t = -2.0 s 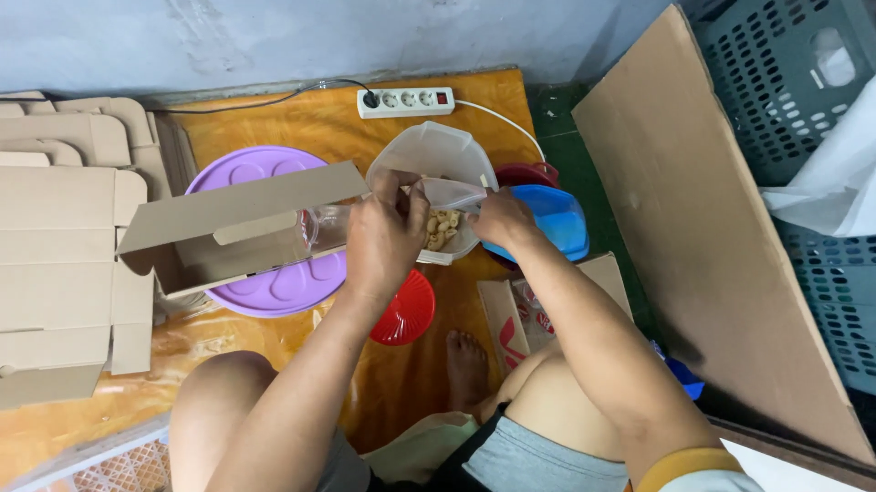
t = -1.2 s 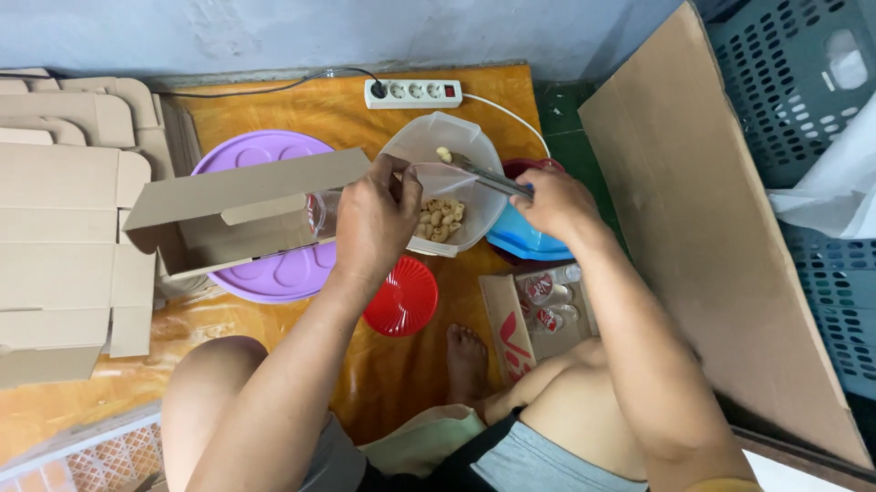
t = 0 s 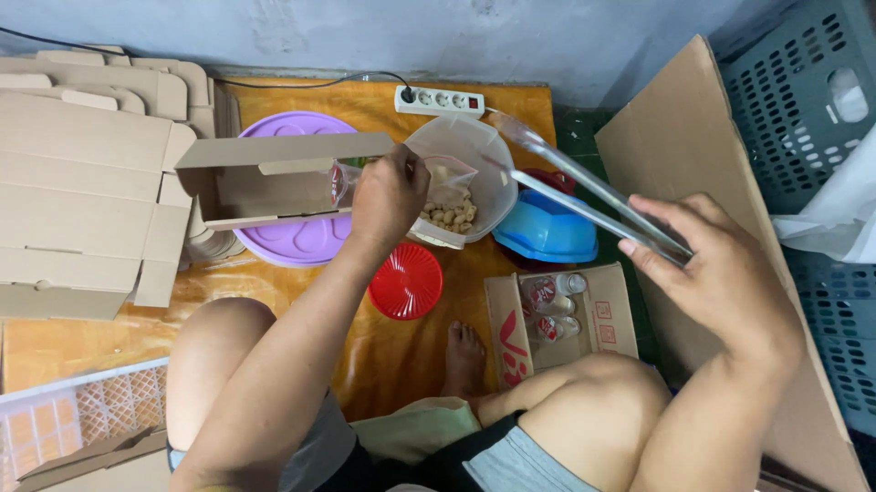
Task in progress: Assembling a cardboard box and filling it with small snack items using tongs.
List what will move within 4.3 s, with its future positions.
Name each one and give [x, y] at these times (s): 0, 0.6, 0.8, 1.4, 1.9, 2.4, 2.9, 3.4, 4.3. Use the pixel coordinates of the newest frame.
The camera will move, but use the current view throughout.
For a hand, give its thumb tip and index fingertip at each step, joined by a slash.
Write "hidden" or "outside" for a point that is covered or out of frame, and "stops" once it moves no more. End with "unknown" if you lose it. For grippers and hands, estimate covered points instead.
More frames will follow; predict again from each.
metal tongs: [589, 194] [485, 207] [476, 205] [472, 198] [528, 186] [603, 188] [593, 181] [538, 198] [470, 207]
clear zip bag: [448, 180] [461, 156] [463, 135] [461, 137] [459, 139] [465, 151] [464, 137] [476, 138] [458, 135]
left hand: [415, 166]/[412, 169] [425, 122]/[423, 127] [429, 106]/[425, 113] [432, 108]/[425, 118] [429, 107]/[422, 116] [438, 116]/[432, 121] [435, 102]/[432, 107] [446, 104]/[441, 101] [432, 111]/[429, 117]
right hand: [630, 253]/[637, 204] [513, 217]/[515, 200] [505, 214]/[504, 202] [495, 206]/[491, 195] [563, 210]/[560, 187] [647, 249]/[650, 202] [639, 241]/[644, 189] [568, 224]/[575, 196] [500, 215]/[492, 202]

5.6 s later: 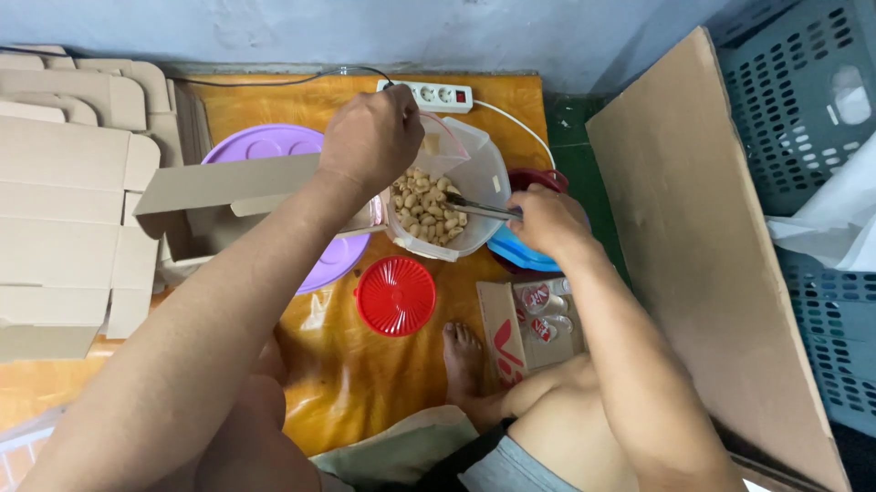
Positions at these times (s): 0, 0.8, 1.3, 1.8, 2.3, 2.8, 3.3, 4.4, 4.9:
metal tongs: [480, 208] [573, 216] [550, 203] [545, 205] [465, 222] [461, 219] [451, 217] [509, 194] [582, 164]
right hand: [514, 226]/[513, 209] [629, 272]/[625, 226] [604, 264]/[600, 215] [585, 241]/[587, 204] [499, 239]/[496, 218] [491, 224]/[482, 215] [487, 222]/[479, 211] [545, 218]/[545, 197] [639, 233]/[642, 189]

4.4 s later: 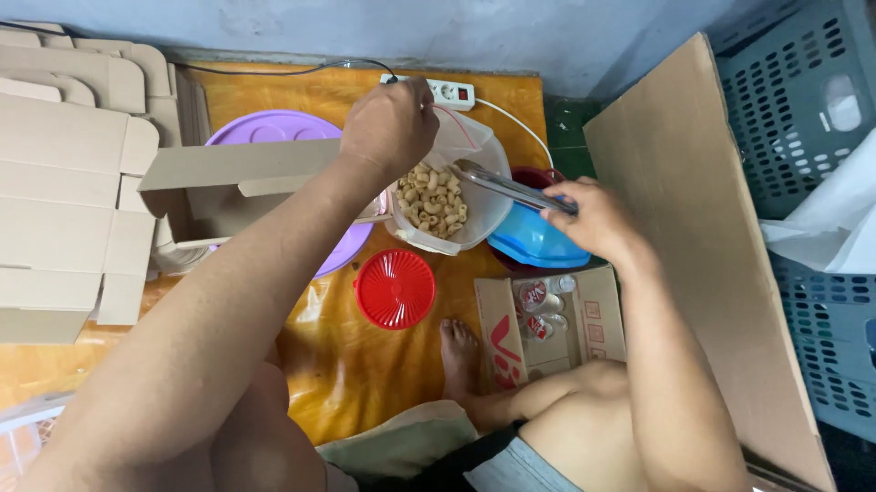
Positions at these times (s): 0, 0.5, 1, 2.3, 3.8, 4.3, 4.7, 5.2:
metal tongs: [515, 190] [593, 162] [565, 179] [464, 199] [593, 178] [496, 201] [464, 201] [477, 189]
clear zip bag: [450, 139] [450, 141] [447, 144] [465, 143] [433, 128] [461, 153] [458, 144] [456, 143]
left hand: [419, 109]/[417, 109] [418, 113]/[415, 112] [422, 105]/[418, 107] [431, 117]/[430, 117] [405, 85]/[404, 89] [430, 121]/[429, 122] [426, 115]/[426, 115] [425, 114]/[425, 116]
right hand: [550, 215]/[549, 195] [645, 230]/[650, 188] [617, 244]/[620, 196] [481, 214]/[488, 202] [634, 245]/[643, 196] [524, 222]/[527, 200] [491, 211]/[495, 201] [502, 204]/[506, 190]

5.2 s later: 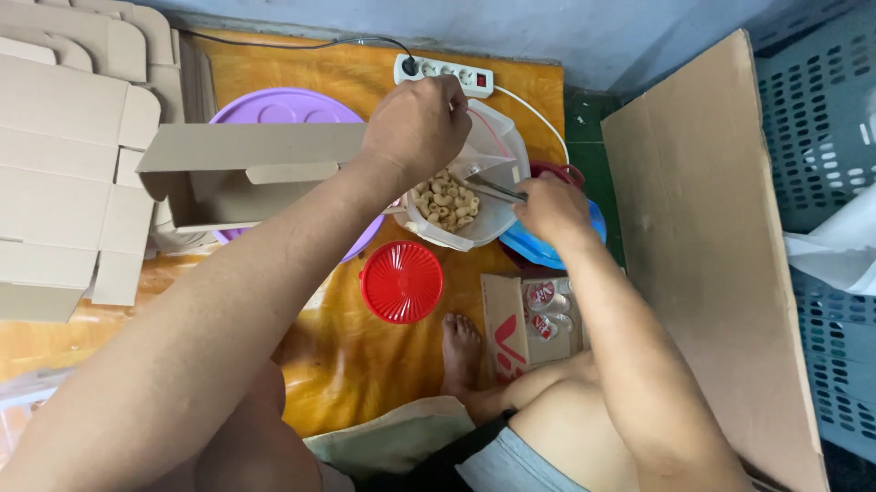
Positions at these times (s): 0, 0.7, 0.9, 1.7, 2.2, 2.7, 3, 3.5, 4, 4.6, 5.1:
metal tongs: [494, 190] [611, 201] [594, 205] [506, 202] [483, 194] [500, 185] [547, 179] [618, 209] [596, 201] [547, 204] [476, 213]
clear zip bag: [482, 145] [466, 139] [465, 141] [484, 152] [486, 140] [486, 136] [478, 134] [472, 142] [471, 146] [463, 138] [479, 144]
left hand: [452, 113]/[451, 114] [440, 104]/[435, 107] [441, 100]/[436, 105] [457, 115]/[455, 121] [455, 106]/[456, 113] [453, 103]/[453, 109] [451, 102]/[451, 105] [449, 104]/[444, 107] [451, 104]/[446, 111] [435, 100]/[430, 107] [448, 115]/[445, 122]
right hand: [519, 208]/[524, 194] [663, 273]/[671, 224] [647, 276]/[651, 224] [537, 224]/[539, 203] [513, 201]/[508, 189] [524, 205]/[523, 188] [584, 214]/[587, 187] [663, 280]/[669, 231] [643, 273]/[649, 226] [585, 242]/[592, 212] [509, 228]/[503, 214]

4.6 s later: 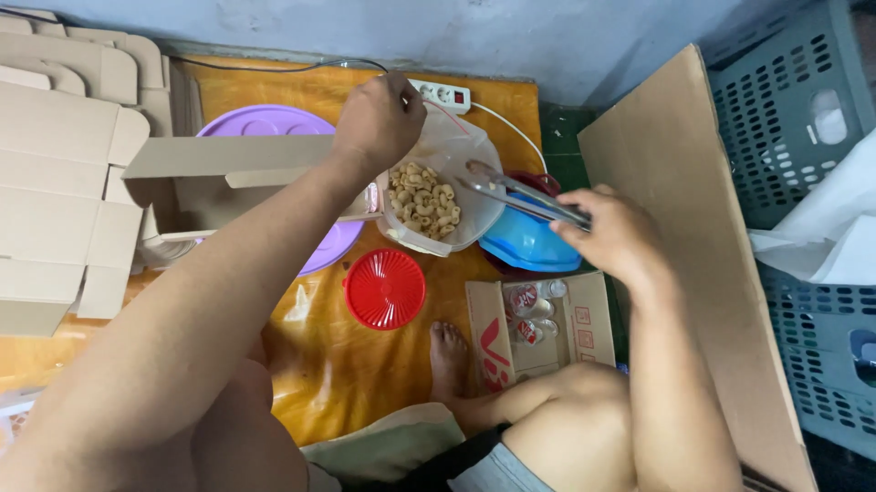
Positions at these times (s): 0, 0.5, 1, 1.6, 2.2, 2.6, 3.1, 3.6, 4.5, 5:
metal tongs: [523, 195] [459, 210] [461, 206] [589, 164] [557, 195] [580, 187] [546, 179] [460, 204] [472, 193] [442, 204]
clear zip bag: [438, 135] [453, 140] [453, 143] [437, 134] [442, 142] [443, 130] [456, 141] [443, 144] [447, 148] [450, 149]
macaroni snack piece: hidden hidden hidden [498, 93] [449, 118] hidden hidden hidden hidden hidden
left hand: [409, 101]/[405, 108] [421, 113]/[420, 120] [428, 110]/[426, 119] [410, 99]/[408, 104] [420, 106]/[417, 113] [418, 98]/[416, 101] [424, 103]/[423, 108] [414, 112]/[413, 120] [420, 119]/[419, 124] [422, 120]/[422, 125]
right hand: [560, 228]/[565, 201] [490, 222]/[485, 210] [488, 217]/[485, 205] [630, 223]/[637, 182] [608, 252]/[612, 205] [625, 249]/[637, 201] [577, 214]/[582, 188] [486, 217]/[485, 205] [496, 206]/[495, 194] [482, 211]/[474, 201]

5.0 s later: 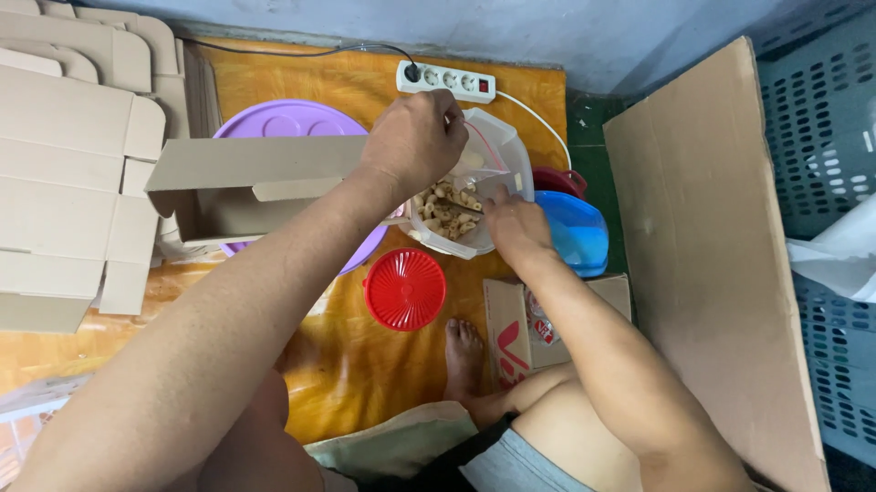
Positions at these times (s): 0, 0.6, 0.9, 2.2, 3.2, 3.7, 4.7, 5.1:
metal tongs: [461, 206] [516, 189] [597, 182] [597, 191] [474, 209] [455, 200] [470, 200] [460, 203]
clear zip bag: [478, 156] [474, 150] [465, 142] [475, 148] [481, 144] stops
left hand: [450, 125]/[448, 129] [447, 117]/[446, 122] [438, 105]/[435, 112] [456, 118]/[453, 120] stops
right hand: [503, 216]/[495, 204] [547, 210]/[545, 189] [639, 231]/[641, 196] [641, 255]/[651, 205] [509, 226]/[517, 221] [479, 215]/[491, 213] [496, 219]/[506, 212] [488, 218]/[492, 211]

